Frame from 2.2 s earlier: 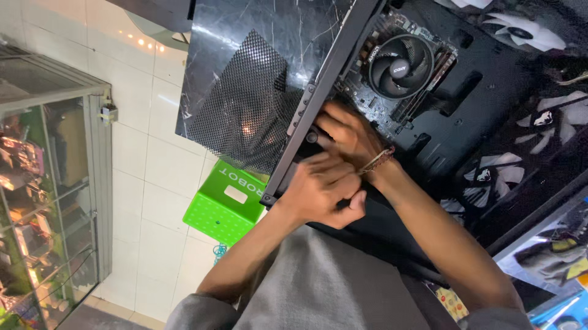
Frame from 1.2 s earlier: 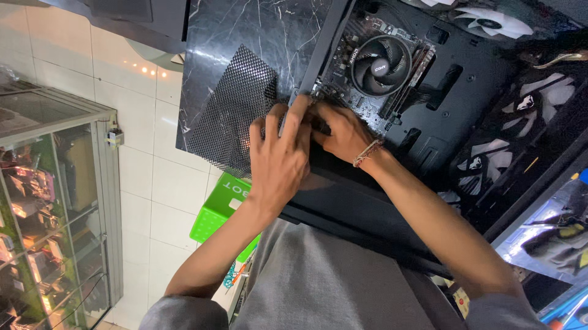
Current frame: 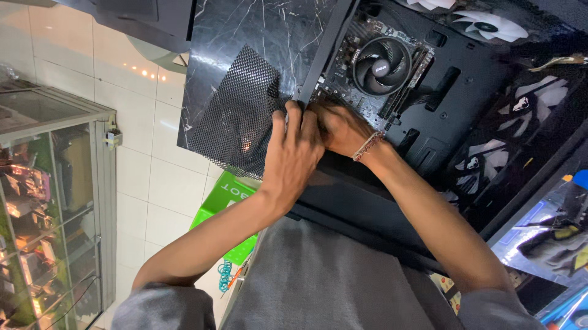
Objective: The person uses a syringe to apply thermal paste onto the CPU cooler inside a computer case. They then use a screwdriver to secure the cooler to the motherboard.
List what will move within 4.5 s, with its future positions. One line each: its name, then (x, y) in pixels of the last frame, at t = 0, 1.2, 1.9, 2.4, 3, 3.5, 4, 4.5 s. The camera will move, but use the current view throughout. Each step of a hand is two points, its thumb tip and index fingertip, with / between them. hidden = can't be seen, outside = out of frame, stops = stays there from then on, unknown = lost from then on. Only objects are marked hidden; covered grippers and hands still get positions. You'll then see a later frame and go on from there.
black and white precision screwdriver: hidden (323, 126) (327, 124) (327, 123) (331, 115) (332, 112) (328, 98) (325, 103)
left hand: (309, 129)/(306, 127) (319, 126)/(309, 116) (324, 128)/(312, 115) (322, 109)/(310, 116) (320, 108)/(315, 102) (311, 104)/(316, 100) (316, 113)/(336, 91) (311, 109)/(337, 94)
right hand: (307, 132)/(308, 116) (316, 126)/(307, 111) (312, 125)/(310, 119) (309, 119)/(314, 120) (306, 113)/(316, 114) (316, 109)/(324, 113) (323, 102)/(318, 98) (316, 108)/(318, 83)

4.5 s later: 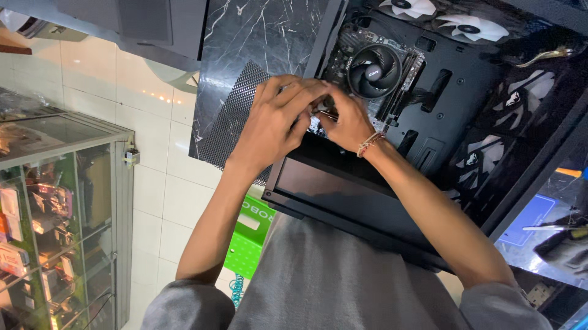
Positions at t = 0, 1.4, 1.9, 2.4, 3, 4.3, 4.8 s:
black and white precision screwdriver: (322, 106) (414, 106) (427, 124) (430, 132) (424, 134) (459, 138) (452, 139)
left hand: (307, 110)/(329, 94) (349, 129)/(355, 108) (363, 129)/(374, 120) (388, 128)/(395, 125) (388, 130)/(398, 122) (279, 123)/(263, 107) (393, 164)/(414, 152)
right hand: (316, 113)/(315, 90) (439, 85)/(458, 88) (455, 109)/(468, 116) (461, 119)/(469, 130) (453, 119)/(459, 131) (499, 126)/(509, 137) (492, 127)/(500, 139)

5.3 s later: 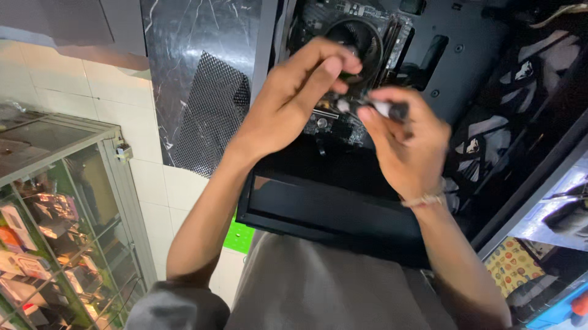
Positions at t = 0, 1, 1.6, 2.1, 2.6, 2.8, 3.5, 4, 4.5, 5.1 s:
black and white precision screwdriver: (366, 108) (301, 96) (307, 94) (306, 95) (304, 97) (301, 102) (302, 109) (305, 109) hidden hidden
left hand: (334, 63)/(354, 64) (251, 35)/(300, 52) (253, 39)/(301, 54) (250, 45)/(301, 56) (256, 36)/(302, 51) (252, 44)/(300, 55) (269, 121)/(280, 101) (273, 103)/(280, 112) (278, 105)/(282, 125) (277, 106)/(280, 122)
right hand: (363, 111)/(372, 99) (287, 99)/(289, 93) (294, 97)/(297, 88) (293, 99)/(297, 92) (292, 100)/(292, 91) (287, 106)/(290, 95) (293, 99)/(296, 103) (285, 101)/(293, 105) (292, 91)/(295, 97) (280, 110)/(283, 89)

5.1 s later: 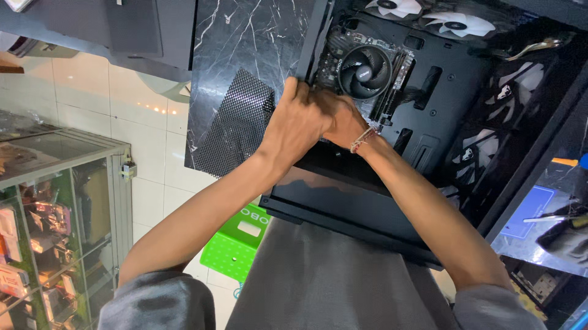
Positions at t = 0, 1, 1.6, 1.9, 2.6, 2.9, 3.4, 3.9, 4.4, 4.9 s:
right hand: (303, 120)/(307, 104) (316, 106)/(316, 100) (315, 113)/(319, 112) (307, 119)/(310, 113) (319, 107)/(324, 106) (322, 102)/(330, 107) (317, 111)/(322, 107) (319, 113)/(317, 108) (317, 107)/(320, 105) (311, 111)/(321, 111)

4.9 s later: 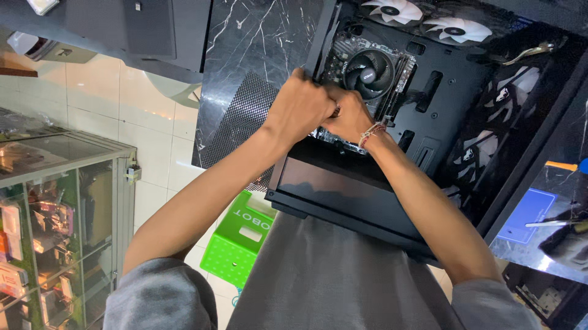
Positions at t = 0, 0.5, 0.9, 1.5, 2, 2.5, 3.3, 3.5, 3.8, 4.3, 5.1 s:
black and white precision screwdriver: (334, 112) (335, 112) (332, 110) (338, 95) (385, 92) (425, 99) (430, 115) (426, 117) (432, 121) (458, 120) (429, 135)
left hand: (314, 104)/(315, 111) (314, 107)/(313, 113) (331, 118)/(313, 113) (323, 85)/(319, 71) (325, 126)/(334, 93) (364, 123)/(367, 104) (381, 117)/(386, 112) (392, 127)/(396, 117) (388, 134)/(398, 118) (379, 90)/(390, 71) (375, 94)/(370, 98)
right hand: (317, 110)/(327, 111) (325, 107)/(332, 114) (325, 114)/(328, 116) (334, 103)/(326, 93) (392, 92)/(389, 73) (446, 99)/(444, 81) (446, 109)/(444, 100) (439, 111)/(438, 104) (444, 115)/(443, 111) (468, 114)/(473, 114) (422, 133)/(430, 131)

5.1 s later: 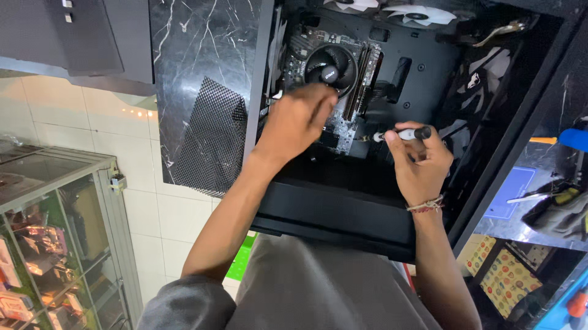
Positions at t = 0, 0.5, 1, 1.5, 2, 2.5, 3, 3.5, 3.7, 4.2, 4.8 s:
black and white precision screwdriver: (397, 135) (391, 127) (394, 126) (394, 127) (400, 133) (403, 129) (400, 129) (402, 128) (400, 128) (400, 129) (378, 129)
left hand: (333, 102)/(330, 105) (332, 134)/(327, 139) (337, 129)/(335, 135) (346, 127)/(340, 139) (337, 155)/(331, 159) (286, 90)/(301, 112) (271, 77)/(292, 100) (267, 70)/(285, 96) (266, 69)/(285, 94) (265, 71)/(281, 94) (333, 156)/(320, 159)
right hand: (390, 134)/(398, 130) (387, 125)/(399, 122) (392, 121)/(402, 122) (395, 122)/(405, 122) (403, 125)/(411, 125) (404, 121)/(411, 119) (399, 121)/(407, 119) (398, 122)/(407, 118) (396, 122)/(404, 118) (396, 124)/(402, 119) (375, 129)/(376, 126)

